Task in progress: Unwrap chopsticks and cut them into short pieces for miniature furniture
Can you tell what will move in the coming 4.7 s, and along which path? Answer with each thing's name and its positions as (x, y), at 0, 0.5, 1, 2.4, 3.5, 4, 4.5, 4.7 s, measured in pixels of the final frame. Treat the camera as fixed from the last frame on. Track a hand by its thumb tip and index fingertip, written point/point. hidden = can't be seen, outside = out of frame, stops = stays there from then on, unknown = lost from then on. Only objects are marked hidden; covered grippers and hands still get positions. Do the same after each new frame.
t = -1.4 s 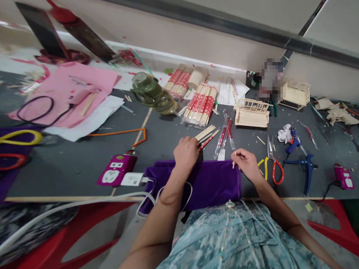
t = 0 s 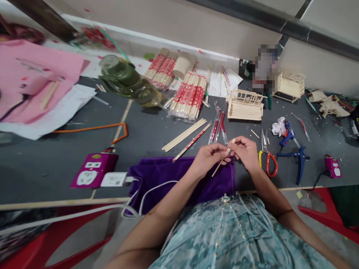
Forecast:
short wooden stick piece: (231, 146) (231, 147) (233, 147) (232, 151) (230, 154) (228, 159) (233, 159) (233, 157)
scissors with red and yellow handles: (265, 153) (265, 153) (265, 153) (265, 153) (254, 164) (253, 166) (253, 168) (259, 159)
left hand: (232, 153)/(229, 152) (229, 150)/(229, 153) (237, 152)/(233, 152) (234, 155)/(230, 157) (233, 159)/(230, 159) (232, 163)/(228, 165) stops
right hand: (227, 143)/(230, 145) (229, 144)/(231, 145) (231, 145)/(234, 147) (256, 161)/(265, 154) (254, 176)/(253, 159) (248, 178)/(248, 161) (249, 171)/(248, 163) (256, 165)/(252, 151)

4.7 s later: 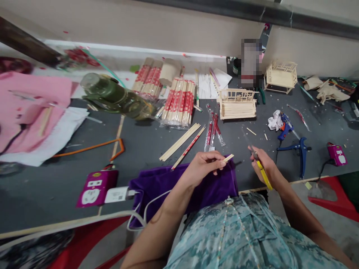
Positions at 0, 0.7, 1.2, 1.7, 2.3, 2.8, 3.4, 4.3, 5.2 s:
short wooden stick piece: (228, 158) (230, 149) (229, 159) (224, 147) (224, 146) (226, 146) (225, 147) (228, 148) (223, 147)
long bare wooden chopstick: (218, 165) (224, 165) (225, 176) (227, 163) (228, 162) (229, 161) (228, 164) (229, 164) (226, 164)
scissors with red and yellow handles: (256, 157) (248, 138) (238, 137) (243, 147) (242, 148) (241, 148) (245, 147) (242, 149) (248, 149)
left hand: (228, 163)/(226, 165) (232, 154)/(231, 154) (234, 153)/(233, 154) (228, 144)/(227, 145) (228, 144)/(227, 145) (230, 144)/(229, 146) (229, 145)/(229, 147) (232, 147)/(231, 149) (227, 145)/(227, 145)
right hand: (254, 163)/(248, 150) (236, 146)/(239, 132) (226, 146)/(229, 134) (230, 154)/(233, 141) (229, 155)/(232, 142) (227, 158)/(232, 142) (232, 154)/(235, 142) (228, 160)/(233, 144) (237, 154)/(240, 143)

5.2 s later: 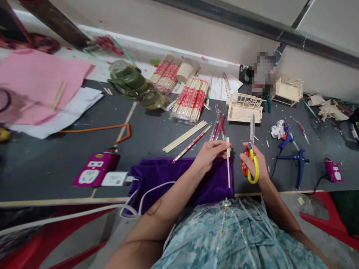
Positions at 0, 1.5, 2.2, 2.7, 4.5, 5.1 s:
short wooden stick piece: (228, 146) (226, 158) (223, 144) (230, 158) hidden hidden
long bare wooden chopstick: (228, 163) (215, 171) (221, 158) (221, 171) (189, 126) (189, 126)
scissors with red and yellow handles: (251, 152) (253, 160) (250, 157) stops
left hand: (232, 145)/(231, 146) (231, 158)/(227, 162) (227, 142)/(225, 144) (235, 157)/(233, 160) (213, 137)/(215, 133) (213, 139)/(217, 136)
right hand: (240, 156)/(243, 146) (246, 164)/(248, 154) (249, 162)/(252, 151) (240, 155)/(238, 152) unknown

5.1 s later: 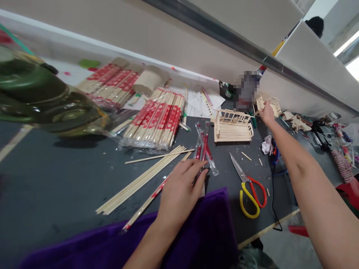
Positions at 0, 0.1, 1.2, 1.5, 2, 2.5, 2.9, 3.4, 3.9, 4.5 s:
short wooden stick piece: hidden hidden hidden hidden hidden (255, 122) (234, 190) (230, 183) (223, 182) (225, 188)
blue plier-style cutter: (293, 172) (293, 172) (293, 172) (293, 172) (293, 172) (293, 172) (293, 172) (293, 172) (300, 171) (239, 177)
left hand: (206, 170)/(209, 164) (206, 170)/(209, 164) (206, 170)/(210, 165) (205, 170)/(210, 166) (206, 171)/(210, 166) (210, 171)/(212, 164) (230, 191)/(237, 188) (232, 185)/(234, 181) (230, 179)/(226, 177) (232, 183)/(229, 185)
right hand: (262, 112)/(263, 104) (262, 111)/(263, 104) (260, 111)/(270, 100) (260, 112)/(269, 99) (261, 112)/(270, 101) (262, 122)/(263, 121) (235, 193)/(233, 192) (280, 179)/(278, 175) (301, 181)/(303, 178) (256, 185)/(249, 174)

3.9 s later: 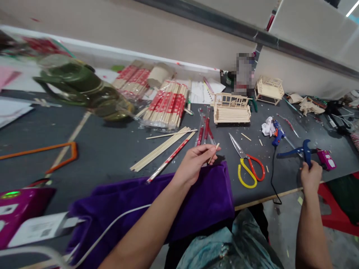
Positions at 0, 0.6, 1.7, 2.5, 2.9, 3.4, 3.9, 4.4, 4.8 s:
short wooden stick piece: (214, 152) (213, 155) (200, 153) (207, 154) (211, 154) (212, 164) (214, 153) stops
blue plier-style cutter: (305, 152) (231, 151) (222, 154) (224, 158) (225, 161) (229, 167) (231, 153) (228, 156) (229, 156)
left hand: (219, 149)/(219, 149) (218, 150)/(218, 154) (209, 151)/(212, 153) (209, 155)/(213, 161) (210, 156)/(214, 163) (214, 163)/(217, 169) (216, 158)/(214, 155) (215, 154)/(213, 157) (216, 155)/(216, 157)
right hand: (305, 162)/(308, 160) (247, 158)/(241, 148) (239, 168)/(231, 142) (240, 170)/(232, 146) (240, 168)/(233, 149) (243, 166)/(237, 152) (229, 175)/(228, 167) (225, 178)/(227, 173) (227, 177)/(227, 174)

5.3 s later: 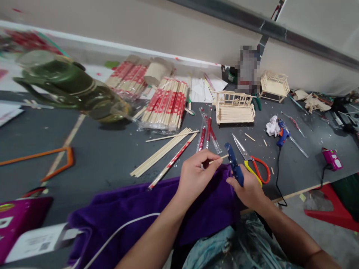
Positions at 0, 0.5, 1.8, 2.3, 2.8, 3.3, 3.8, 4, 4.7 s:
short wooden stick piece: (220, 158) (210, 160) (212, 157) (210, 160) (210, 159) (214, 147) (208, 147) (205, 147) (205, 151)
blue plier-style cutter: (234, 163) (225, 169) (238, 156) (235, 157) (235, 158) (277, 152) (285, 150) (280, 144) (224, 159)
left hand: (221, 160)/(221, 164) (214, 159)/(214, 165) (223, 157)/(220, 163) (223, 160)/(221, 165) (223, 160)/(220, 167) (217, 152)/(213, 154) (212, 149)/(208, 147) (211, 148)/(206, 149) (208, 150)/(201, 150)
right hand: (229, 178)/(232, 176) (222, 181)/(228, 181) (247, 170)/(249, 149) (247, 167)/(248, 149) (246, 169)/(247, 151) (273, 159)/(279, 149) (281, 159)/(292, 150) (273, 154)/(284, 142) (230, 169)/(234, 153)

